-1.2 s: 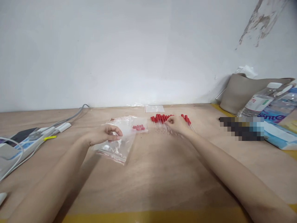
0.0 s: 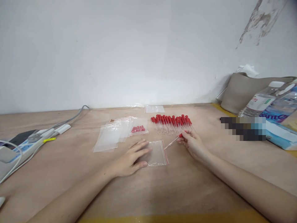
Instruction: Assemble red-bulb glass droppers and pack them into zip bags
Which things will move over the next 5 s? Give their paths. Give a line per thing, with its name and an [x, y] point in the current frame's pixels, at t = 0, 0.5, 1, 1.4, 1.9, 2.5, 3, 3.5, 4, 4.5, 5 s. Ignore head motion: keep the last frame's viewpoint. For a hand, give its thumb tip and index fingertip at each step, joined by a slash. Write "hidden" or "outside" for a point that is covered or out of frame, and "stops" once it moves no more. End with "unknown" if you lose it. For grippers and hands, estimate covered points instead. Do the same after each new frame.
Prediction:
clear zip bag: [152, 154] [155, 152] [155, 152] [156, 151] [156, 151] [157, 151] [158, 150] [160, 149] [159, 147] stops
red-bulb glass dropper: [174, 141] [180, 137] [179, 139] [170, 145] [179, 140] [164, 150] [162, 153] [162, 155] [160, 153] stops
red-bulb glass dropper: hidden hidden hidden hidden hidden hidden hidden hidden [179, 120] [181, 136] [164, 147]
left hand: [147, 162]/[153, 149] [152, 162]/[155, 147] stops
right hand: [181, 131]/[184, 133] [189, 129]/[193, 131] [187, 131]/[190, 132] [180, 137]/[182, 137] [186, 132]/[189, 132] [174, 148]/[174, 146] [171, 148]/[173, 151] [179, 124]/[180, 123] [177, 117]/[177, 116] [188, 126]/[192, 126] [170, 146]/[173, 145]

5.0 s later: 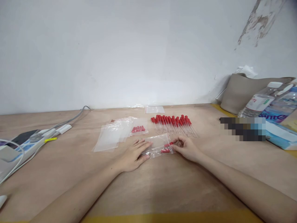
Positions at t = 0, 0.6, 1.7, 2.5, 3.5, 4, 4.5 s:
red-bulb glass dropper: [163, 147] [159, 150] [159, 149] [158, 150] [159, 150] [160, 151] hidden
red-bulb glass dropper: hidden [180, 122] [171, 141] [158, 148] [159, 147] [159, 147] hidden
red-bulb glass dropper: hidden hidden hidden hidden [177, 118] [179, 134] [161, 144]
right hand: [170, 146]/[172, 145] [179, 118]/[178, 116] [178, 134]/[181, 134] [167, 144]/[165, 149] [175, 113]/[175, 113] [183, 128]/[188, 129] [168, 140]/[170, 140]

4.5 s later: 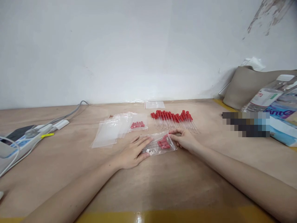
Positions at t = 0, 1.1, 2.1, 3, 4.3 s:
clear zip bag: [160, 144] [160, 145] [160, 145] [160, 146] [140, 122]
red-bulb glass dropper: hidden [174, 117] [176, 134] [158, 140] hidden
right hand: [168, 136]/[170, 136] [170, 111]/[170, 113] [183, 128]/[186, 130] [164, 137]/[166, 138] [145, 116]/[145, 115]

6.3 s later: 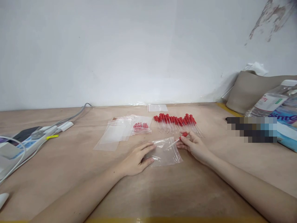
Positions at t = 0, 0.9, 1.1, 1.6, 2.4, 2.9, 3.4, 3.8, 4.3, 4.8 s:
red-bulb glass dropper: [177, 140] [164, 152] stops
red-bulb glass dropper: hidden hidden hidden [169, 121] [188, 134] [170, 146] [163, 151] stops
red-bulb glass dropper: hidden hidden hidden hidden hidden hidden hidden [176, 121] [181, 114] [176, 138]
right hand: [181, 136]/[182, 133] [173, 154]/[169, 151] [177, 147]/[173, 145] [169, 118]/[168, 117] [190, 125]/[195, 123] [178, 146]/[178, 144] [177, 138]/[176, 140] [173, 118]/[173, 118] [182, 108]/[182, 106] [184, 129]/[189, 130]

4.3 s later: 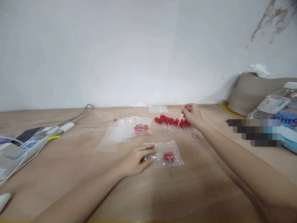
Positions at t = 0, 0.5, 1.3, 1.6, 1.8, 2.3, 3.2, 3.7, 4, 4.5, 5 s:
red-bulb glass dropper: [182, 116] [177, 140] [162, 152] [162, 152] [162, 152] [161, 152] [161, 152] [161, 152] [161, 153] [161, 152] hidden
red-bulb glass dropper: hidden hidden hidden hidden [179, 124] [185, 122] [161, 150] [160, 150] [160, 150] [160, 150] hidden
red-bulb glass dropper: hidden hidden hidden hidden hidden hidden hidden hidden [175, 122] [182, 136] [165, 148]
left hand: [153, 160]/[158, 151] [153, 159]/[158, 147] [153, 160]/[158, 150] [152, 160]/[158, 150] [152, 159]/[158, 150] [152, 159]/[157, 150] [152, 158]/[156, 143] [152, 158]/[153, 153] [152, 159]/[155, 151] [153, 160]/[156, 148] [152, 159]/[155, 143]
right hand: [182, 109]/[183, 108] [185, 132]/[189, 132] [180, 134]/[178, 135] [178, 120]/[178, 119] [177, 121]/[177, 122] [187, 114]/[189, 110] [173, 147]/[170, 149] [171, 119]/[170, 119] [172, 119]/[172, 121] [186, 127]/[190, 127] [172, 145]/[174, 146]

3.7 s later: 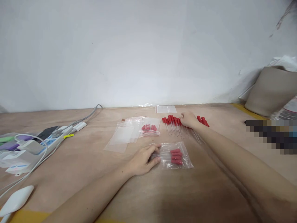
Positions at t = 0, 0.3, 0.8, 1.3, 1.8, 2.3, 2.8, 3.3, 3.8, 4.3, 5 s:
clear zip bag: [173, 155] [173, 156] [172, 155] [172, 155] [170, 154] [168, 155] [169, 157] [167, 148] [147, 120] [149, 126] [149, 126]
clear zip bag: hidden hidden hidden hidden hidden hidden hidden hidden hidden [119, 134] [130, 133]
red-bulb glass dropper: hidden [184, 122] [192, 137] [174, 149] [167, 149] [165, 149] hidden hidden hidden hidden hidden
left hand: [161, 159]/[161, 155] [161, 160]/[164, 152] [162, 162]/[165, 150] [161, 160]/[164, 145] [162, 161]/[165, 145] [162, 162]/[164, 146] [162, 165]/[165, 148] [157, 143]/[157, 137] [149, 118]/[147, 109] [127, 130]/[121, 125] [129, 140]/[134, 129]
right hand: [180, 119]/[179, 119] [181, 119]/[181, 121] [197, 128]/[202, 128] [182, 146]/[184, 147] [180, 148]/[174, 148] [178, 151]/[179, 155] [174, 148]/[176, 152] [178, 143]/[172, 142] [187, 142]/[188, 145] [187, 143]/[188, 144] [174, 123]/[176, 116]

